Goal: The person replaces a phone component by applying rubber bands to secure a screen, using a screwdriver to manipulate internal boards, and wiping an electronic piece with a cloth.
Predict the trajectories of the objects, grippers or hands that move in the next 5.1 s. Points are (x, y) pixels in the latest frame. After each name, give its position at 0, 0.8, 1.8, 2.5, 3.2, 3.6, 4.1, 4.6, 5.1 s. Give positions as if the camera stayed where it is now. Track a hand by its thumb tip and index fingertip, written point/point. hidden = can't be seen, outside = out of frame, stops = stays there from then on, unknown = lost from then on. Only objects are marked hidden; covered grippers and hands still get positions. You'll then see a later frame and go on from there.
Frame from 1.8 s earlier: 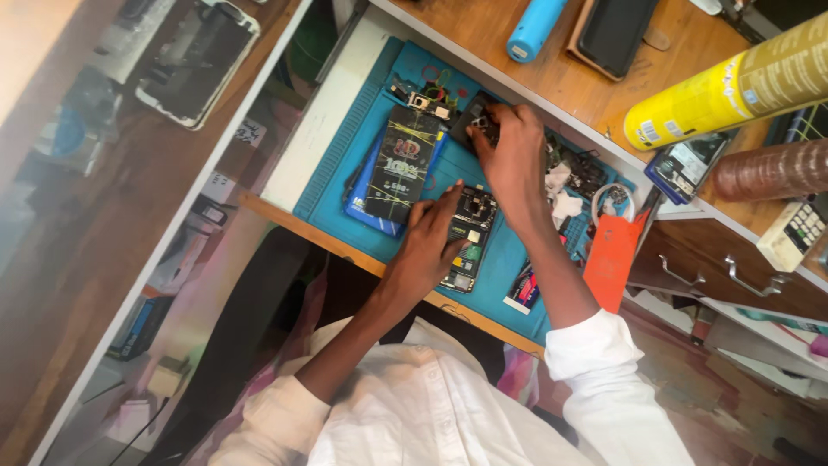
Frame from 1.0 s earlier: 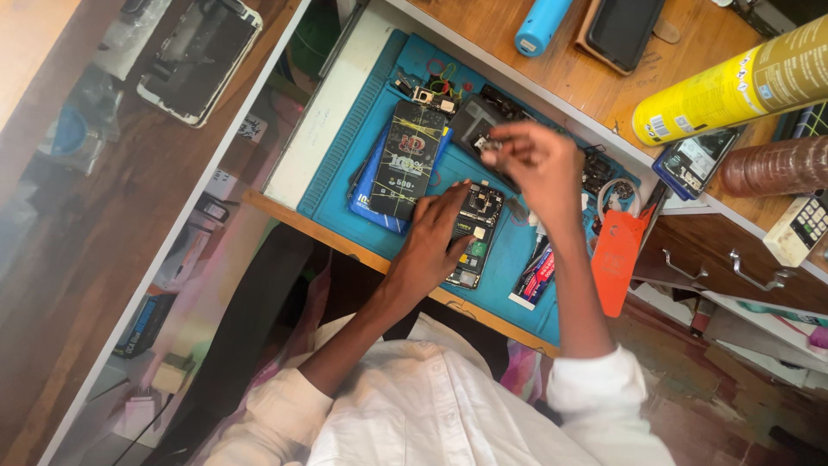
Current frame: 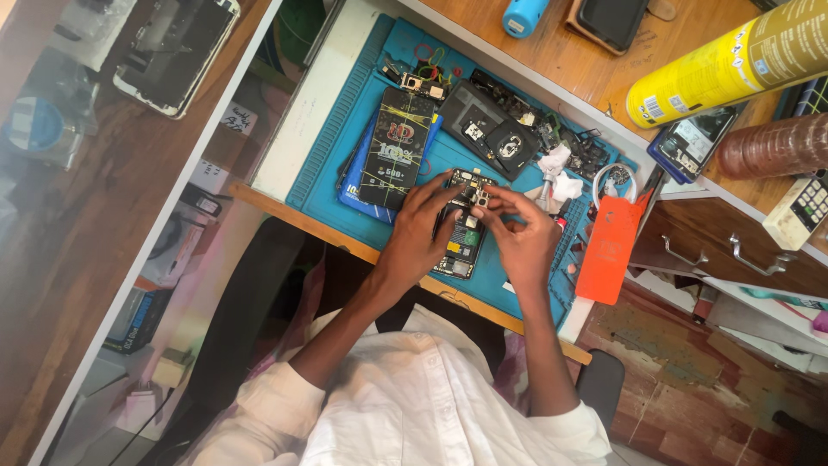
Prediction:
left hand: (458, 214)/(463, 186) (456, 214)/(459, 188) (456, 185)/(450, 179) (463, 189)/(452, 179) (464, 186)/(451, 181) (463, 185)/(450, 180) (462, 184)/(451, 172) stops
right hand: (476, 210)/(487, 187) (475, 198)/(477, 177) (472, 200)/(469, 174) (474, 206)/(475, 178) (473, 204)/(477, 178) (474, 203)/(478, 178) (473, 204)/(477, 178) (473, 204)/(478, 179) (472, 202)/(469, 175)

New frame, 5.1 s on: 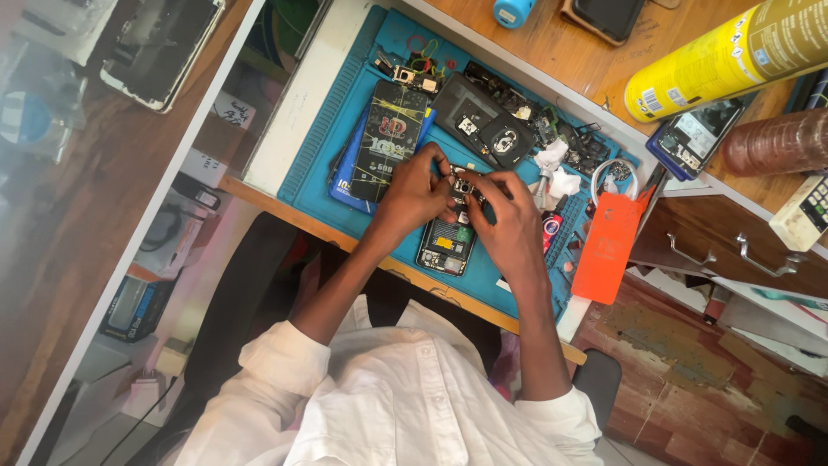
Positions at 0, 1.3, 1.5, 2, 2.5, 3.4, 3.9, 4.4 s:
small white wiping cloth: (564, 184) (564, 184) (564, 184) (564, 184) (564, 184) (564, 184) (580, 154) (554, 193)
left hand: (452, 181)/(447, 173) (459, 178)/(444, 172) (459, 176)/(443, 171) (457, 178)/(449, 170) (460, 205)/(467, 203) stops
right hand: (468, 200)/(465, 173) (505, 167)/(511, 145) (483, 140)/(488, 116) (479, 116)/(485, 105) (470, 209)/(474, 197) (591, 177)/(593, 174) (601, 170)/(598, 173) (571, 199)/(583, 189)

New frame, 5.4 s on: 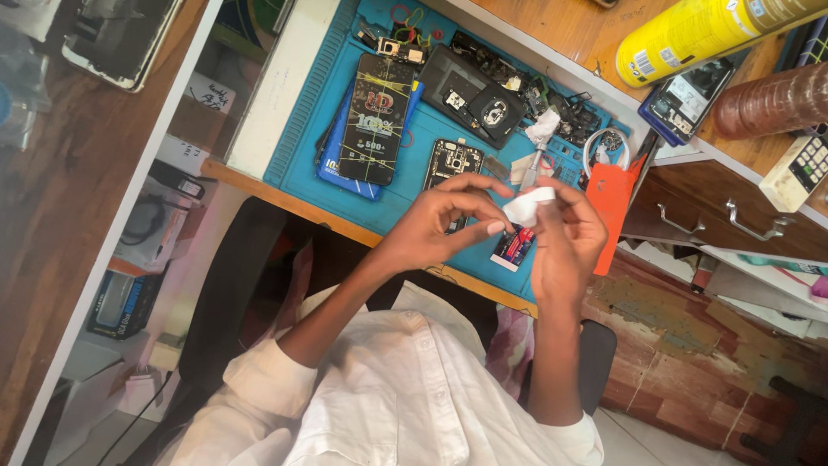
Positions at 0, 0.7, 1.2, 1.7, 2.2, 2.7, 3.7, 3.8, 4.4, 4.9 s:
tiny black phone component: hidden (485, 201) (480, 208) (475, 217) (470, 214) (475, 219) (471, 210) (470, 209) (477, 211) (484, 214)
small white wiping cloth: (525, 206) (498, 211) (497, 214) (496, 218) (492, 213) (490, 230) (505, 211) (503, 214) (490, 212) (495, 211)
left hand: (497, 230)/(506, 225) (472, 198)/(486, 197) (474, 224)/(484, 218) (468, 212)/(479, 213) (463, 217)/(474, 213) (464, 218)/(477, 218) (468, 222)/(482, 212) (460, 208)/(472, 199) (466, 208)/(474, 199) (477, 223)/(481, 200)
right hand: (544, 203)/(546, 183) (503, 220)/(506, 193) (495, 225)/(517, 176) (502, 224)/(507, 191) (507, 217)/(504, 202) (499, 222)/(502, 204) (510, 221)/(517, 217) (507, 223)/(515, 215) (489, 226)/(501, 210) (496, 223)/(506, 207)

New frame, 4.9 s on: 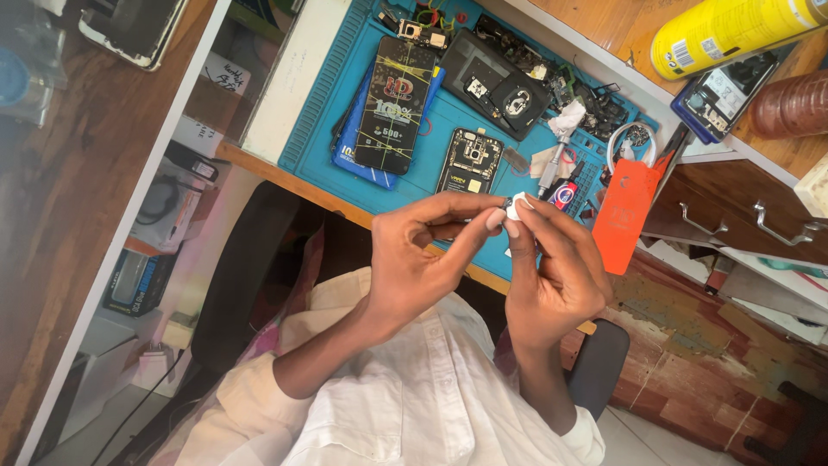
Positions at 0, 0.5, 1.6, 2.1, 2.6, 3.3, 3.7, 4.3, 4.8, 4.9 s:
tiny black phone component: (503, 210) hidden (502, 216) (496, 205) hidden hidden hidden (498, 207) (507, 225) (507, 226)
small white wiping cloth: (515, 207) (522, 217) (510, 219) (520, 217) (512, 226) (506, 212) (508, 210) (518, 215) (519, 231) (520, 232)
left hand: (495, 219)/(501, 195) (490, 226)/(501, 206) (490, 222)/(494, 218) (486, 211)/(489, 205) (486, 219)/(494, 198) (482, 223)/(489, 202) (480, 222)/(485, 201) (483, 211)/(491, 210) (490, 235)/(497, 217) (491, 233)/(496, 218)
right hand: (514, 219)/(526, 203) (522, 229)/(529, 217) (524, 222)/(521, 211) (520, 222)/(535, 207) (528, 220)/(515, 210) (505, 216)/(514, 207) (502, 212)/(510, 202) (522, 219)/(530, 201) (529, 226)/(523, 211) (535, 225)/(526, 210)

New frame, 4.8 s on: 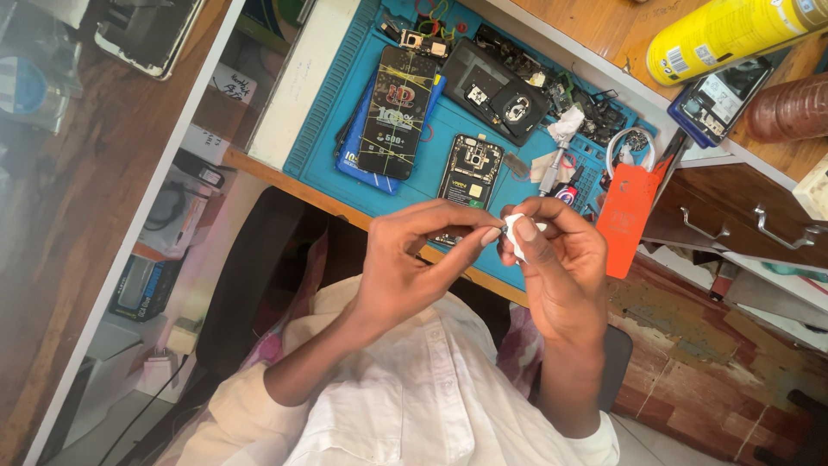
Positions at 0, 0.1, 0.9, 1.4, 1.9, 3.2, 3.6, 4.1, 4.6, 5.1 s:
tiny black phone component: (502, 227) (502, 228) (494, 218) hidden hidden hidden hidden hidden (485, 215) (483, 208)
small white wiping cloth: (515, 233) (516, 234) (514, 222) (497, 225) (491, 218) (494, 223) (487, 218) (492, 217) (504, 217) (493, 215)
left hand: (486, 236)/(492, 219) (487, 234)/(492, 220) (478, 222)/(488, 211) (477, 220)/(484, 213) (474, 213)/(482, 212) (471, 239)/(475, 221) (468, 222)/(472, 221) (473, 227)/(474, 216) (472, 219)/(476, 220) (475, 225)/(480, 219)
right hand: (524, 228)/(518, 213) (530, 226)/(521, 212) (512, 229)/(523, 216) (503, 228)/(511, 219) (501, 227)/(502, 215) (500, 220)/(493, 207) (484, 219)/(492, 210) (488, 219)/(493, 208) (507, 218)/(509, 205) (503, 209)/(495, 200)

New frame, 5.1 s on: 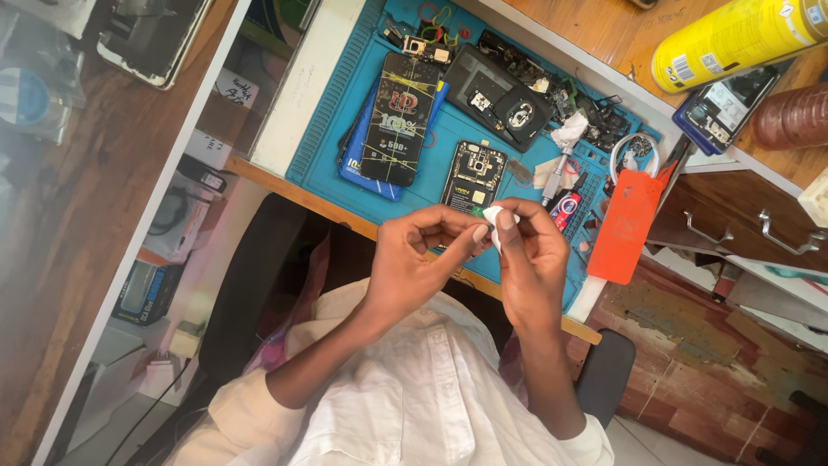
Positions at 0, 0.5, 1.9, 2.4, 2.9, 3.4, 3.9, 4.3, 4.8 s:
tiny black phone component: (486, 214) (484, 208) (485, 153) (480, 149) (481, 148) (490, 148) stops
small white wiping cloth: (495, 221) (503, 225) (509, 152) (504, 149) (505, 159) stops
left hand: (478, 232)/(483, 226) (471, 213)/(478, 215) (458, 207)/(459, 199) (458, 206)/(459, 198) (459, 206)/(460, 199) (461, 186)/(460, 180) (461, 187)/(460, 181) (465, 170)/(467, 161) (468, 164)/(482, 148)
right hand: (506, 216)/(498, 207) (495, 228)/(495, 210) (493, 162)/(491, 150) (495, 165)/(485, 145) (486, 152)/(489, 141) (496, 155)/(497, 139) (491, 158)/(496, 148) stops

